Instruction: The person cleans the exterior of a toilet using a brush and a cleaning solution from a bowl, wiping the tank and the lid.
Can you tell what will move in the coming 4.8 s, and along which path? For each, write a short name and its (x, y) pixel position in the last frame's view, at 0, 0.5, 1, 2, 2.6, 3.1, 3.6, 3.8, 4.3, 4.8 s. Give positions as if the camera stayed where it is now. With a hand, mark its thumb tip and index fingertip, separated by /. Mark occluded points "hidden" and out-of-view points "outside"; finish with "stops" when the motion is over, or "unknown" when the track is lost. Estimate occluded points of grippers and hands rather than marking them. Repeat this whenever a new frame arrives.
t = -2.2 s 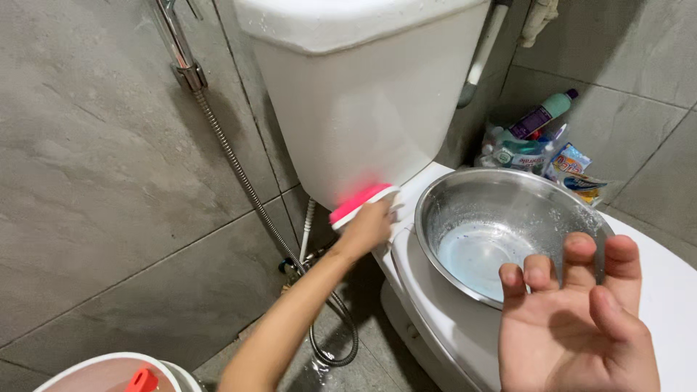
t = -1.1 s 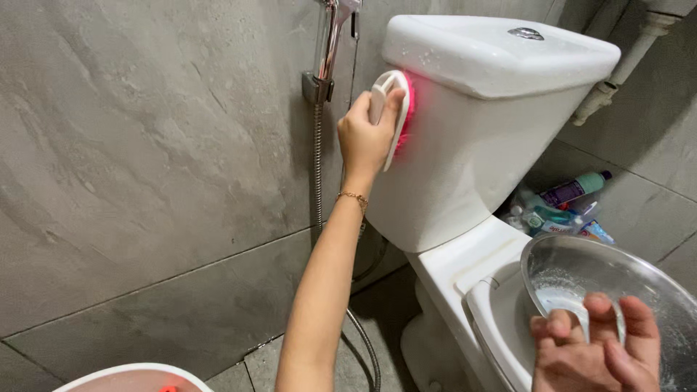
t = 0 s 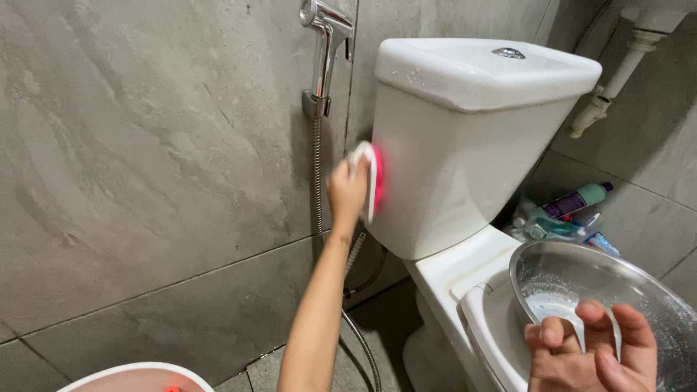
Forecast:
white scrub brush with pink bristles: (367, 181) (407, 178) (407, 133) (495, 32) (450, 86) (481, 87) (408, 68) (470, 72) (460, 95) (365, 77)
left hand: (365, 157)/(359, 168) (409, 166)/(397, 176) (407, 104)/(395, 124) (561, 33)/(509, 36) (516, 105)/(491, 117) (534, 96)/(520, 100) (434, 18)/(425, 51) (530, 86)/(533, 90) (516, 100)/(506, 109) (378, 29)/(368, 50)
right hand: (592, 343)/(620, 313) (589, 341)/(613, 309) (589, 340)/(610, 308) (626, 380)/(642, 339) outside outside/(688, 345) (602, 360)/(618, 320) (580, 349)/(594, 312) (602, 344)/(616, 311) (590, 324)/(573, 309)

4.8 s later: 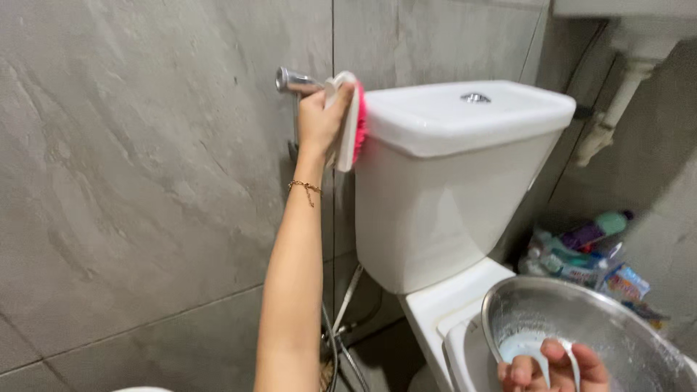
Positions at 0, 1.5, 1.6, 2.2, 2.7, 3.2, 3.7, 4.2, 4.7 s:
white scrub brush with pink bristles: (350, 121) (351, 108) (349, 129) (348, 154) (351, 189) (353, 232) (391, 260) (392, 195) (390, 196)
left hand: (355, 82)/(353, 97) (352, 73)/(355, 97) (347, 93)/(346, 116) (345, 126)/(347, 150) (349, 167)/(351, 184) (355, 218)/(354, 226) (410, 258)/(399, 263) (408, 204)/(394, 210) (429, 212)/(412, 204)
right hand: (580, 359)/(561, 342) outside/(613, 369) outside/(619, 368) outside/(626, 382) (595, 387)/(580, 378) (580, 377)/(585, 366) outside/(594, 380) outside outside

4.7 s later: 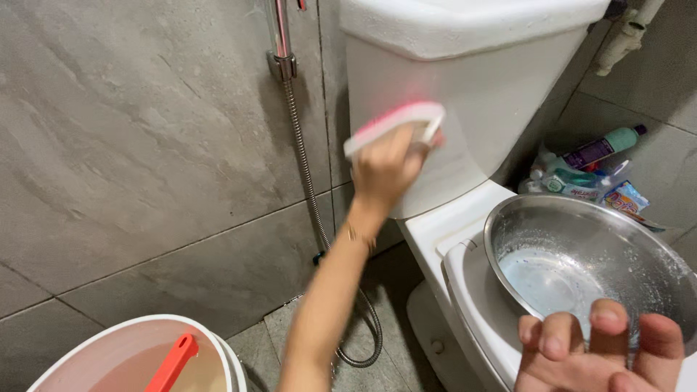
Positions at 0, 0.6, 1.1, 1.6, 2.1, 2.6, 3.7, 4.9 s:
white scrub brush with pink bristles: (396, 126) (390, 196) (411, 162) (387, 214) (392, 213) (385, 213) (408, 217) (371, 195)
left hand: (441, 144)/(421, 137) (416, 201)/(412, 193) (435, 173)/(434, 164) (410, 227)/(402, 227) (420, 227)/(417, 222) (407, 227)/(403, 224) (435, 236)/(435, 224) (369, 187)/(370, 185)
right hand: (609, 372)/(639, 339) (640, 376)/(670, 352) (649, 389)/(693, 360) outside outside outside outside (648, 350)/(639, 327)

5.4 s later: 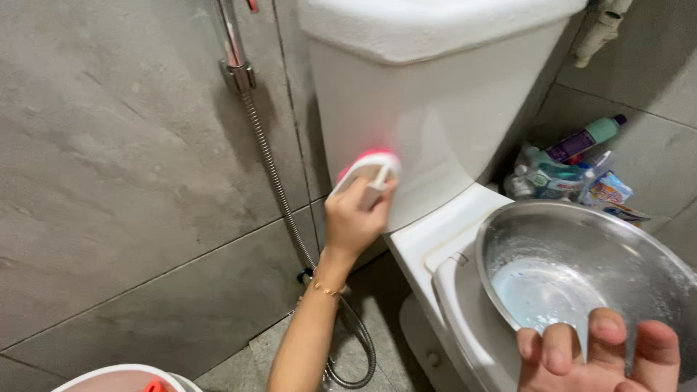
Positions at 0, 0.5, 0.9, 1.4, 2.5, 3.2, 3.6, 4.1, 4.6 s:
white scrub brush with pink bristles: (367, 177) (418, 163) (443, 86) (464, 54) (412, 178) outside outside outside outside
left hand: (396, 180)/(388, 178) (454, 166)/(451, 165) (484, 97)/(486, 93) (509, 75)/(504, 80) (450, 205)/(431, 204) outside outside outside outside
right hand: (641, 376)/(646, 346) outside outside outside unknown

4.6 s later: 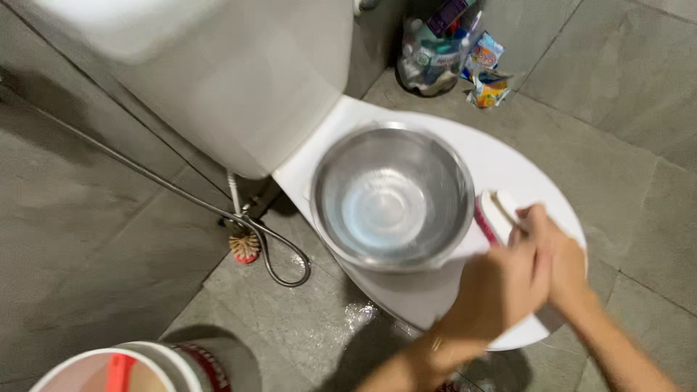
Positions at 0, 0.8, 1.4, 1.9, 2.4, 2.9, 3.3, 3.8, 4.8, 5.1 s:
white scrub brush with pink bristles: (504, 223) (514, 211) (502, 206) (472, 212) (472, 205) (471, 209) (472, 179) (440, 179) (438, 190) (472, 185)
stainless steel bowl: (392, 197) (385, 172) (298, 126) (272, 102) (276, 65) (261, 94) (252, 75) (258, 74) (259, 70) (260, 41)
left hand: (539, 258)/(525, 263) (367, 244)/(362, 242) (324, 251)/(319, 242) (351, 200)/(335, 209) (378, 170)/(363, 179) (359, 168)/(334, 186) (343, 159)/(315, 189) (338, 153)/(301, 190) (343, 150)/(340, 158) (344, 153)/(337, 163)
right hand: (517, 223)/(525, 218) (527, 226)/(524, 200) (520, 223)/(509, 189) (516, 212)/(463, 195) (498, 202)/(462, 194) (494, 200)/(477, 197) (340, 218)/(339, 232) (332, 156)/(321, 178) (344, 142)/(331, 164) (470, 197)/(437, 189)

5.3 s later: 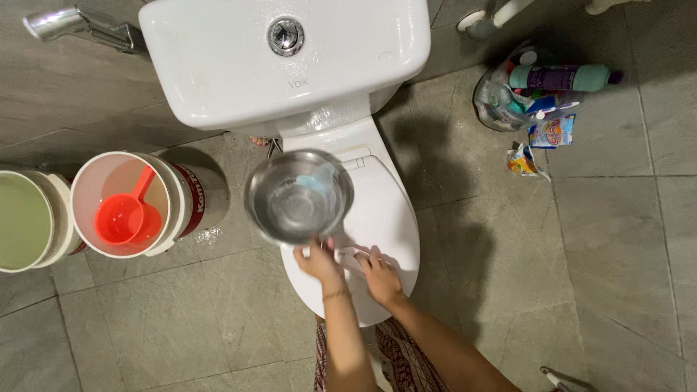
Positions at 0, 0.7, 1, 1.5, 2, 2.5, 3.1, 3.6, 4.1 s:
white scrub brush with pink bristles: (355, 259) (377, 157) (311, 134) (317, 142) (345, 134) (356, 131) (348, 141) (314, 146) (320, 154)
stainless steel bowl: (298, 197) (301, 234) (304, 237) (300, 240) (303, 237) stops
left hand: (314, 235)/(304, 238) (327, 279)/(318, 274) (339, 291)/(329, 290) (344, 296)/(333, 298) (346, 296)/(336, 297) (340, 301)/(336, 310) (296, 280)/(274, 288) (412, 218)/(382, 196) (414, 224)/(388, 199)
right hand: (369, 270)/(361, 251) (384, 171)/(389, 155) (327, 148)/(307, 142) (319, 149)/(298, 142) (350, 151)/(331, 141) (353, 140)/(330, 134) (350, 146)/(328, 139) (324, 144)/(304, 141) (325, 147)/(305, 141)

